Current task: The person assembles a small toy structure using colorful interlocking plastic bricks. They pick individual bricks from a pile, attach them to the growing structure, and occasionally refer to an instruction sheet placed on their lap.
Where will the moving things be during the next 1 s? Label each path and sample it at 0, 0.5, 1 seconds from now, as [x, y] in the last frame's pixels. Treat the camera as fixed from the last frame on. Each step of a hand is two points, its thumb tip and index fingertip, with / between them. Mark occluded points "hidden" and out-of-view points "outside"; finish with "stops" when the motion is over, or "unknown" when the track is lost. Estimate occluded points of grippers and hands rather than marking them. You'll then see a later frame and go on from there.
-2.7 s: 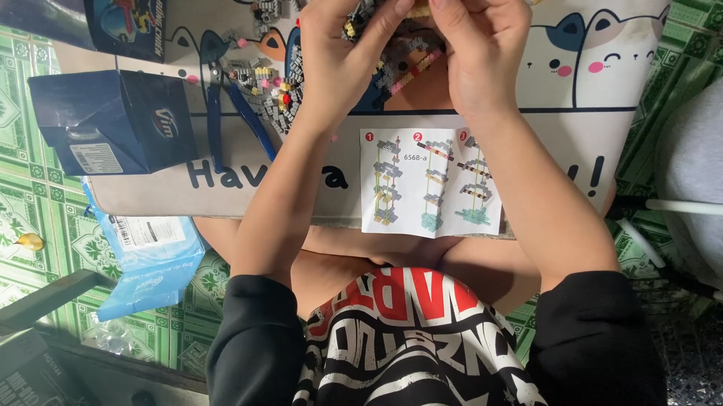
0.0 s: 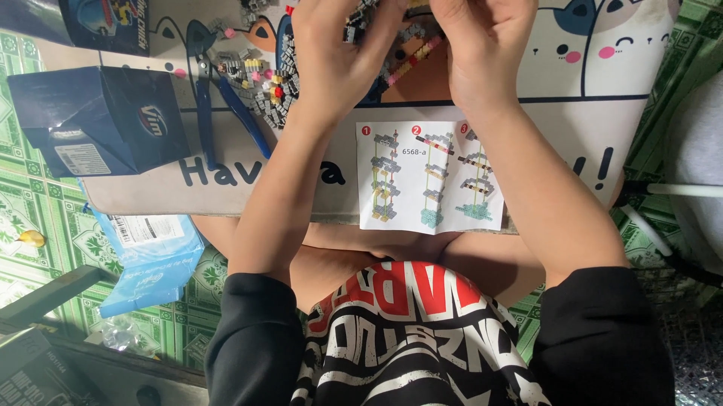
right hand: outside [424, 4]/outside [427, 2]/outside

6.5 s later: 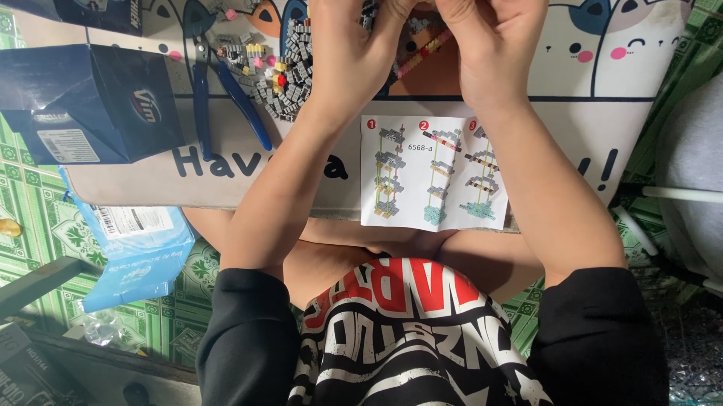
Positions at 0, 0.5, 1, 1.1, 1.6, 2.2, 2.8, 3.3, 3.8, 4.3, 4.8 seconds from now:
grey and yellow brick structure: [425, 5] hidden hidden hidden [421, 6] [423, 2] outside outside outside outside hidden

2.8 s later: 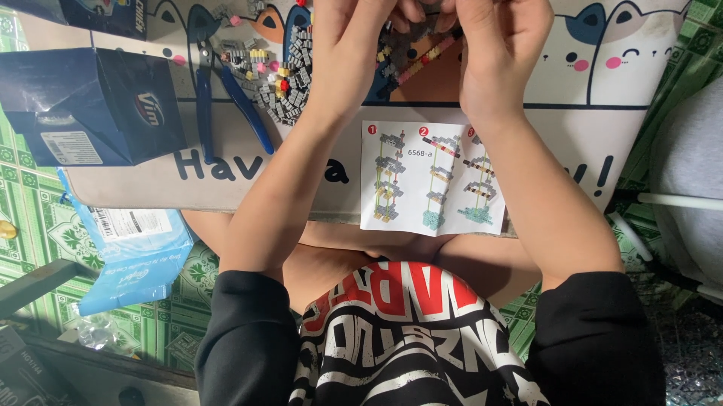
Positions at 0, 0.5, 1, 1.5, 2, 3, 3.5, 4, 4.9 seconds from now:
grey and yellow brick structure: [430, 7] [423, 2] outside outside hidden hidden hidden hidden [523, 17]
brick section with black, pink and yellow strip: [423, 55] [423, 55] [423, 55] [423, 55] [423, 55] [423, 55] [423, 55] [423, 55] [452, 67]
left hand: outside outside outside outside outside [390, 17]/[415, 11] [407, 26]/[416, 6] [399, 16]/outside [433, 76]/[455, 39]
right hand: outside outside outside outside outside outside outside outside [546, 18]/outside

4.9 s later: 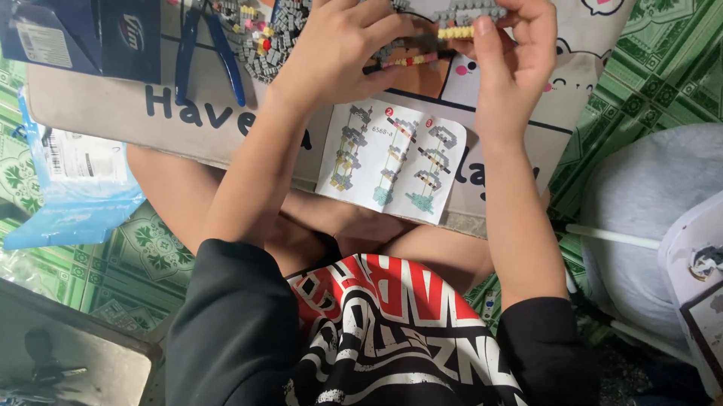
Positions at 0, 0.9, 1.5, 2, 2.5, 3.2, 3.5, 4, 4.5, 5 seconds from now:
grey and yellow brick structure: [467, 19] outside outside hidden hidden outside outside outside outside outside
brick section with black, pink and yellow strip: [409, 56] outside outside outside outside outside outside outside outside outside
left hand: [393, 66]/[414, 31] outside outside outside outside [386, 6]/outside [378, 0]/outside outside outside outside
right hand: [483, 24]/[499, 4] outside outside [361, 2]/outside [368, 7]/outside [371, 0]/outside outside [406, 1]/outside outside outside

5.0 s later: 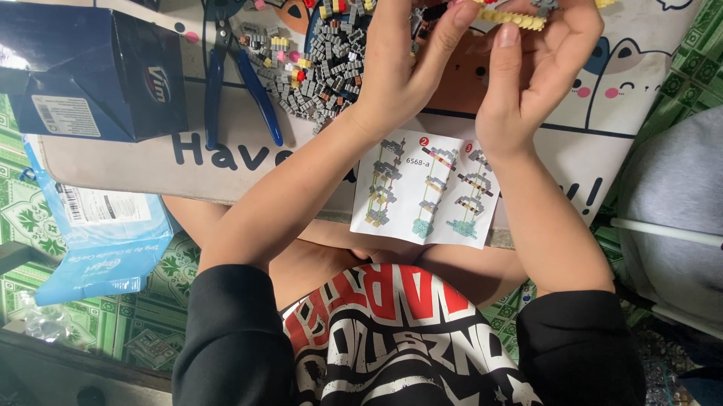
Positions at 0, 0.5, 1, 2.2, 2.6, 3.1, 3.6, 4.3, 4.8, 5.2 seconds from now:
grey and yellow brick structure: [514, 15] [518, 24] [524, 5] [517, 13] [514, 11] [524, 13] [487, 26] stops
brick section with black, pink and yellow strip: [480, 2] [506, 6] [510, 16] [511, 3] outside [522, 2] hidden hidden hidden hidden
left hand: [468, 15]/outside [479, 22]/outside [481, 26]/outside [474, 19]/outside [472, 11]/outside [463, 20]/outside [465, 24]/[460, 17] [465, 28]/[465, 11] [464, 33]/[465, 13] unknown
right hand: [508, 32]/outside [509, 40]/outside [517, 33]/outside [516, 27]/outside [502, 29]/outside [509, 28]/outside [505, 33]/[544, 0] [520, 34]/[540, 4] [519, 32]/outside [513, 37]/outside

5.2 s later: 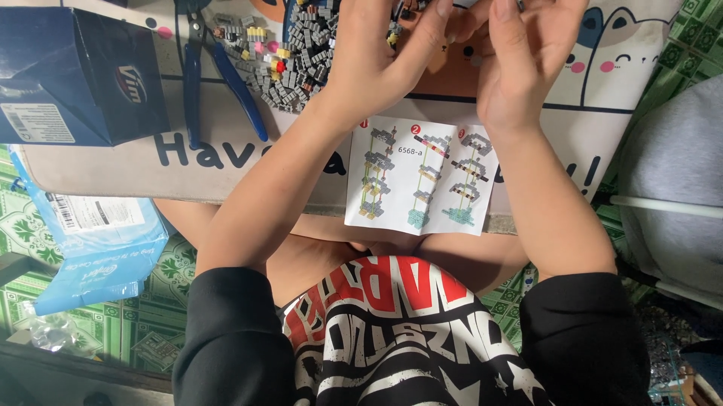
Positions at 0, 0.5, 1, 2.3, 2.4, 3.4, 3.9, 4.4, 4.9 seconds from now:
grey and yellow brick structure: [467, 3] [465, 2] [465, 4] hidden hidden hidden outside outside [474, 10]
right hand: [496, 10]/outside [482, 7]/outside [494, 7]/outside [494, 8]/outside [493, 8]/outside [480, 8]/outside [473, 13]/outside [469, 17]/outside [490, 10]/outside

